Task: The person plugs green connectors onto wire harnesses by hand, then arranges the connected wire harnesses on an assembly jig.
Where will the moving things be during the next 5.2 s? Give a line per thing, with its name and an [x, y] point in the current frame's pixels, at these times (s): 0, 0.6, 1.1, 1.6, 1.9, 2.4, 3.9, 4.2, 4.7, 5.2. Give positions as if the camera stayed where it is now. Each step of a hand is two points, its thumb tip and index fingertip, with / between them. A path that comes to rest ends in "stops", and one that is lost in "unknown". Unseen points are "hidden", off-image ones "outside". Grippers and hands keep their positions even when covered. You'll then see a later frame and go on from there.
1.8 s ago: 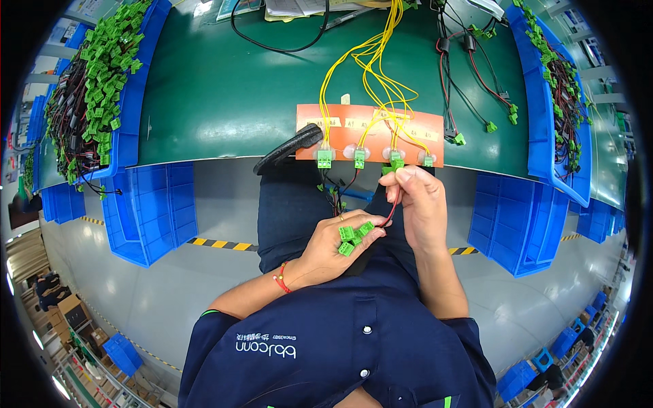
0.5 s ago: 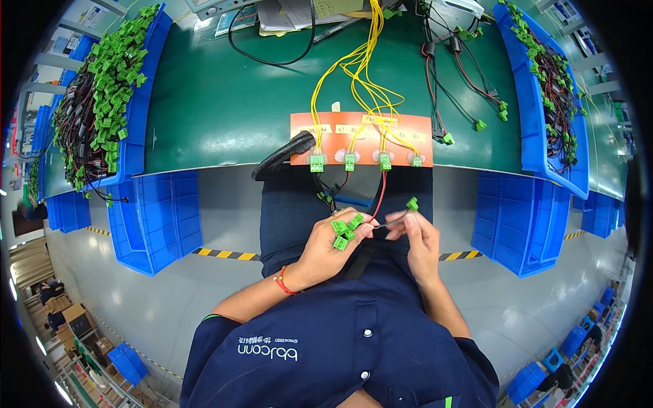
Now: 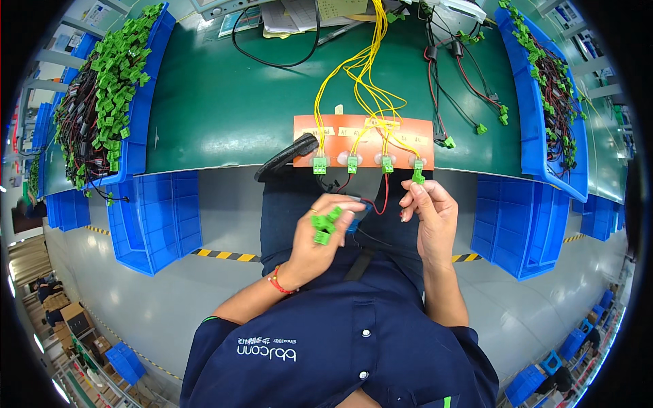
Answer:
bunch of wire harnesses with green connectors: [325, 224] [330, 220] [310, 205] [295, 208] [309, 191] [318, 190] hidden hidden hidden hidden
red-black wire harness with green connectors: [367, 204] [364, 203] [361, 196] [361, 198] [364, 205] [368, 229] hidden hidden hidden hidden
red-black wire harness with green connectors: hidden hidden hidden hidden hidden hidden hidden hidden [608, 105] [371, 200]
left hand: [350, 215]/[359, 213] [347, 219]/[353, 217] [330, 199]/[342, 206] [312, 191]/[323, 179] [333, 177]/[353, 177] [343, 182]/[353, 202] [67, 92]/[72, 74] [122, 197]/[114, 175] [164, 206]/[166, 190] [366, 214]/[378, 196]
right hand: [417, 184]/[406, 184] [417, 179]/[403, 178] [400, 224]/[388, 221] [425, 221]/[407, 221] [433, 204]/[417, 204] [399, 203]/[377, 213] [561, 161]/[555, 150] [553, 94]/[553, 74] [611, 100]/[604, 95] [384, 215]/[384, 205]

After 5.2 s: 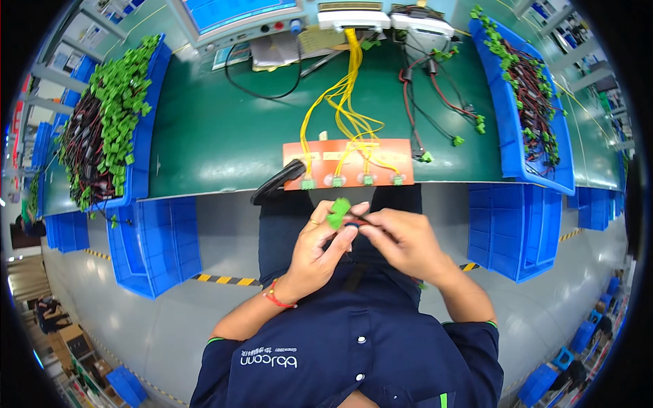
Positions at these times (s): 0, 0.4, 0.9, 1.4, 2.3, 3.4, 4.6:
red-black wire harness with green connectors: [355, 217] [353, 218] [342, 223] [354, 227] [339, 222] [325, 215] [333, 250]
left hand: [351, 230]/[362, 213] [327, 214]/[341, 207] [336, 213]/[349, 210] [340, 207]/[350, 213] [325, 225]/[328, 210] [331, 227]/[320, 197] [345, 265]/[351, 251]
right hand: [368, 230]/[367, 221] [363, 222]/[352, 219] [348, 232]/[335, 231] [369, 230]/[363, 217] [346, 239]/[333, 225] [355, 239]/[343, 258] [373, 202]/[357, 208]

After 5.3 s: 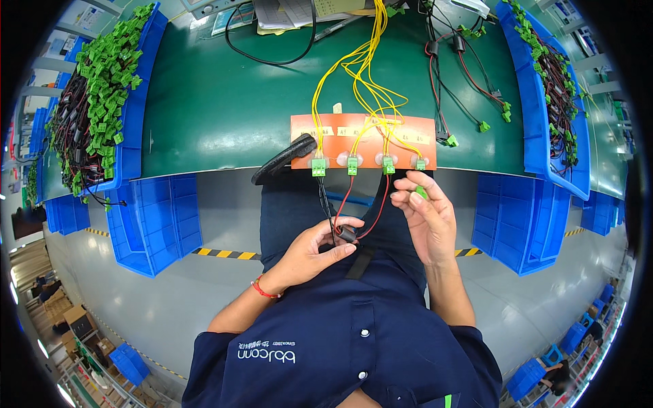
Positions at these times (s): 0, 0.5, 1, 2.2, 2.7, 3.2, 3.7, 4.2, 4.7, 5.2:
red-black wire harness with green connectors: [347, 231] [352, 215] [352, 213] [357, 197] [364, 206] [366, 248] [321, 240] [318, 233] [306, 221] [298, 199]
red-black wire harness with green connectors: hidden hidden hidden hidden hidden hidden hidden [618, 211] [370, 227] [358, 215]
left hand: [355, 249]/[360, 226] [350, 244]/[350, 225] [336, 229]/[328, 218] [342, 244]/[347, 220] [344, 182]/[366, 187] [351, 240]/[362, 257] [340, 226]/[365, 237] [342, 222]/[362, 222] [333, 209]/[362, 195] [321, 183]/[333, 182]
right hand: [418, 193]/[408, 174] [409, 191]/[389, 180] [421, 181]/[400, 198] [410, 218]/[400, 215] [423, 200]/[420, 191] [387, 258]/[377, 258] [551, 85]/[553, 72] [624, 184]/[623, 166] [370, 235]/[360, 251] [385, 223]/[366, 213]

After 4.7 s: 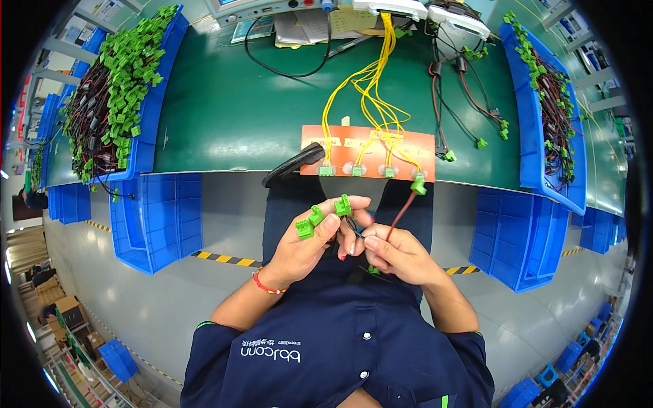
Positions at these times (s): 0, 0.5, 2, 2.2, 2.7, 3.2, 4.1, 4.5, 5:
red-black wire harness with green connectors: [310, 223] [303, 204] [332, 238] [326, 240] [313, 230] [287, 233] [313, 262] [317, 261] [327, 255]
red-black wire harness with green connectors: [369, 233] [359, 221] [352, 243] [347, 245] [347, 226] [347, 219] [354, 217] [354, 213] [352, 210]
left hand: [336, 212]/[364, 202] [326, 190]/[337, 190] [355, 251]/[366, 247] [344, 256]/[358, 252] [336, 232]/[349, 221] [309, 220]/[323, 225] [341, 272]/[352, 280] [345, 271]/[354, 280] [352, 263]/[363, 272]
right hand: [370, 241]/[359, 256] [384, 229]/[367, 219] [404, 208]/[386, 202] [410, 203]/[391, 198] [393, 194]/[369, 205] [395, 193]/[373, 200] [413, 196]/[405, 216] [417, 189]/[409, 214] [416, 213]/[399, 212]

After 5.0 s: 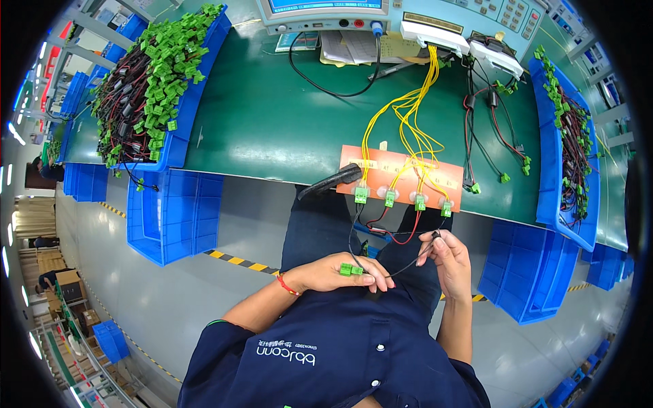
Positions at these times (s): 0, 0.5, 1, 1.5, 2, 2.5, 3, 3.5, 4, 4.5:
red-black wire harness with green connectors: [351, 270] [314, 218] [353, 215] [355, 264] [331, 254] [327, 248] [326, 252] [340, 255] [347, 263] [365, 268]
red-black wire harness with green connectors: [380, 231] [381, 229] [387, 249] [401, 275] [361, 254] [357, 253] [355, 252] [362, 250] [365, 255] [377, 261]
red-black wire harness with green connectors: hidden hidden hidden hidden hidden hidden [604, 165] [600, 247] [572, 240] [487, 299]
left hand: [374, 280]/[383, 290] [338, 210]/[353, 211] [378, 203]/[393, 215] [380, 263]/[384, 283] [361, 262]/[373, 262] [352, 243]/[371, 253] [353, 247]/[369, 256] [367, 249]/[383, 260] [377, 262]/[393, 266] [396, 269]/[412, 263]
right hand: [439, 239]/[423, 237] [445, 237]/[446, 223] [439, 224]/[423, 212] [427, 247]/[408, 253] [570, 174]/[572, 160] [574, 157]/[578, 141] [624, 172]/[621, 162] unknown

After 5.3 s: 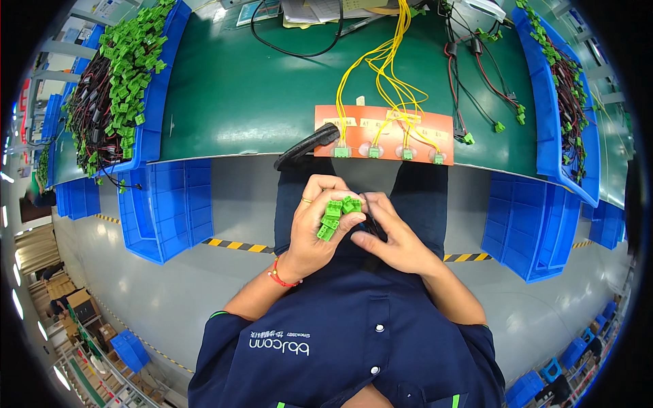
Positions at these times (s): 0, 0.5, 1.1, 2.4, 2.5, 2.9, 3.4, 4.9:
red-black wire harness with green connectors: [331, 219] [308, 191] [321, 184] [339, 201] [344, 203] [346, 215] [335, 221] [321, 208]
red-black wire harness with green connectors: [365, 216] [356, 216] [367, 196] [361, 196] [365, 197] [370, 218] [372, 206] [369, 195]
left hand: [362, 214]/[355, 197] [331, 178]/[339, 192] [344, 175]/[359, 166] [360, 201]/[360, 197] [366, 209]/[365, 202] [371, 222]/[376, 219] [355, 224]/[360, 227] [345, 199]/[358, 202]
right hand: [363, 230]/[352, 207] [399, 235]/[391, 216] [398, 214]/[400, 194] [380, 172]/[371, 176] [383, 188]/[380, 191] [382, 237]/[380, 222] [427, 221]/[425, 212] [413, 179]/[395, 181]

